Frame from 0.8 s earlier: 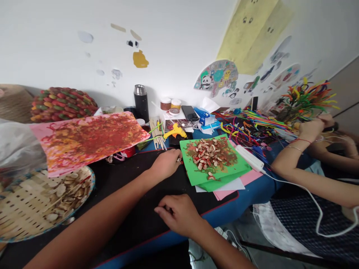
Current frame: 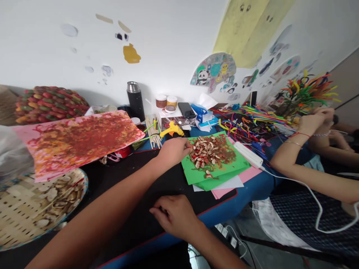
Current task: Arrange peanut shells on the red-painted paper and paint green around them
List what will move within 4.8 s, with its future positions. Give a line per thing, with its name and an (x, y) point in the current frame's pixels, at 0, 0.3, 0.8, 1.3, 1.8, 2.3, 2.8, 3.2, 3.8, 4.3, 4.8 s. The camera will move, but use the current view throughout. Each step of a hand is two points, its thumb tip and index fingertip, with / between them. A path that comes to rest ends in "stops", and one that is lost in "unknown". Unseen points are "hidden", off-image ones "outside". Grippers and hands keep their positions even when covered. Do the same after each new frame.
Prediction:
red-painted pink paper: (83, 142) (83, 142) (83, 142) (83, 142) (83, 142) (83, 139) (82, 142) (82, 142) (82, 142) (86, 138) (86, 135)
pale peanut shell: (164, 166) (164, 166) (165, 162) (165, 158) (128, 163) (128, 163) hidden hidden hidden hidden hidden
red-stained peanut shell: hidden hidden (169, 164) (171, 174) (171, 174) (178, 176) (185, 178) hidden hidden hidden hidden
left hand: (189, 150)/(187, 149) (180, 148)/(181, 148) (164, 165)/(167, 165) (162, 158)/(166, 161) (102, 160)/(106, 151) (93, 154)/(92, 149) (126, 167)/(135, 167) (157, 159)/(161, 163) (189, 160)/(193, 161) (108, 156)/(112, 147) (91, 156)/(92, 160)
right hand: (150, 210)/(154, 213) (150, 210)/(154, 213) (153, 206)/(157, 212) (154, 207)/(157, 215) (157, 205)/(161, 214) (179, 191)/(177, 185) (181, 179)/(180, 179) (202, 149)/(201, 148) (211, 148)/(209, 147) (210, 147)/(209, 148) (192, 163)/(187, 162)

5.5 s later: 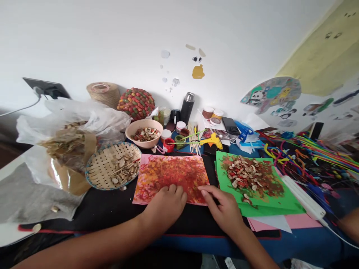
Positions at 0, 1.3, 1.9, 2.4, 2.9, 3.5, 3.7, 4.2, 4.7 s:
red-painted pink paper: (171, 176) (171, 184) stops
woven bamboo tray: (114, 166) (114, 166) (114, 166) (114, 166) (115, 164) (112, 162) (110, 160) (124, 164) (160, 162)
red-tipped wooden paintbrush: (125, 167) hidden (177, 173) (187, 165) (183, 167) (179, 168) (178, 169) (179, 168) (193, 169)
pile of unpainted peanut shells: (125, 167) (125, 167) (125, 167) (125, 167) (125, 167) (122, 164) (120, 163) (137, 166) (159, 167)
right hand: (205, 191)/(197, 190) (183, 188)/(177, 187) (179, 184)/(176, 186) (184, 172)/(183, 182) (183, 176)/(181, 183) (180, 177)/(180, 185) (179, 177)/(180, 186) (181, 177)/(181, 184) (194, 179)/(191, 185)

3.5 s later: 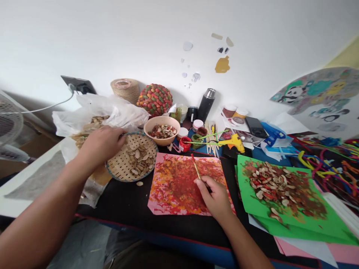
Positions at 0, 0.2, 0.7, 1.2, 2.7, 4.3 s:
woven bamboo tray: (131, 157) (129, 155) (142, 160) (176, 162) (198, 162) (129, 154)
red-tipped wooden paintbrush: (197, 170) (196, 171) (197, 170) (212, 172) (217, 172) (215, 173)
pile of unpainted peanut shells: (140, 159) (138, 159) (154, 163) (174, 166) (184, 178) (183, 177)
left hand: (125, 136)/(122, 136) (120, 134)/(118, 136) (135, 136)/(133, 136) (173, 147)/(174, 142) (184, 157)/(194, 153) (124, 133)/(125, 131)
right hand: (197, 179)/(196, 187) (196, 180)/(197, 189) (199, 180)/(198, 187) (213, 183)/(209, 189) (218, 186)/(212, 189) (216, 186)/(211, 191)

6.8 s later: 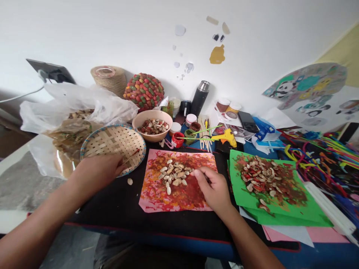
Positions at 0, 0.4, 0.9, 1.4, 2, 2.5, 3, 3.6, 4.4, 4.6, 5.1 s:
pile of unpainted peanut shells: (175, 174) (175, 174) (182, 175) (186, 176) (189, 181) stops
left hand: (125, 162)/(114, 170) (168, 170)/(166, 169) (182, 174)/(178, 174) (183, 173)/(181, 175) (199, 160)/(198, 162) (204, 164)/(200, 164) (203, 157)/(198, 157) (201, 159)/(198, 159) (205, 156)/(206, 155) (200, 164)/(202, 164) (203, 165)/(206, 161)
right hand: (195, 171)/(191, 178) (205, 157)/(198, 161) (215, 160)/(207, 163) (224, 158)/(214, 162) stops

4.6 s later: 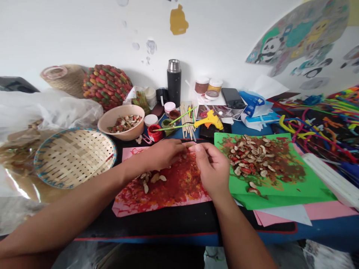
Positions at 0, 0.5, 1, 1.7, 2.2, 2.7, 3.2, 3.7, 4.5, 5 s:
left hand: (182, 155)/(186, 154) (186, 156)/(190, 150) (192, 149)/(189, 151) (169, 160)/(168, 159) (180, 149)/(178, 149) (172, 159)/(171, 160) (171, 161)/(169, 162) (176, 161)/(175, 162) (184, 156)/(182, 155) (172, 157)/(169, 158)
right hand: (196, 145)/(189, 151) (196, 145)/(188, 150) (196, 145)/(188, 150) (194, 147)/(188, 152) (194, 147)/(187, 152) (194, 148)/(186, 153) (192, 148)/(186, 153) (192, 149)/(185, 154) stops

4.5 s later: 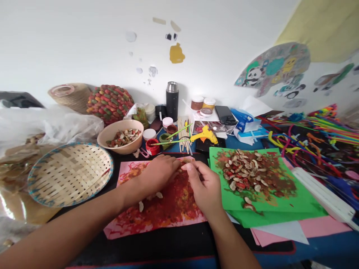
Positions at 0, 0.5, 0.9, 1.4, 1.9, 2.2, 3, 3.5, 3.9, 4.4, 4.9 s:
pale peanut shell: hidden hidden hidden hidden hidden hidden (174, 174) (166, 176) hidden hidden hidden
left hand: (181, 170)/(179, 169) (169, 171)/(166, 172) (165, 183)/(165, 182) (174, 167)/(172, 167) (173, 169)/(176, 166) (172, 170)/(176, 168) (175, 171)/(178, 170) (174, 170)/(174, 167) (181, 168)/(179, 167) (177, 173)/(171, 182) (178, 174)/(171, 179)
right hand: (188, 164)/(180, 170) (187, 165)/(180, 171) (185, 166)/(179, 172) (184, 167)/(178, 172) (177, 170)/(174, 169) (178, 168)/(176, 171) (177, 171)/(176, 176) (175, 171)/(172, 175) (171, 177)/(171, 179) (175, 174)/(174, 172) (175, 175)/(176, 174)

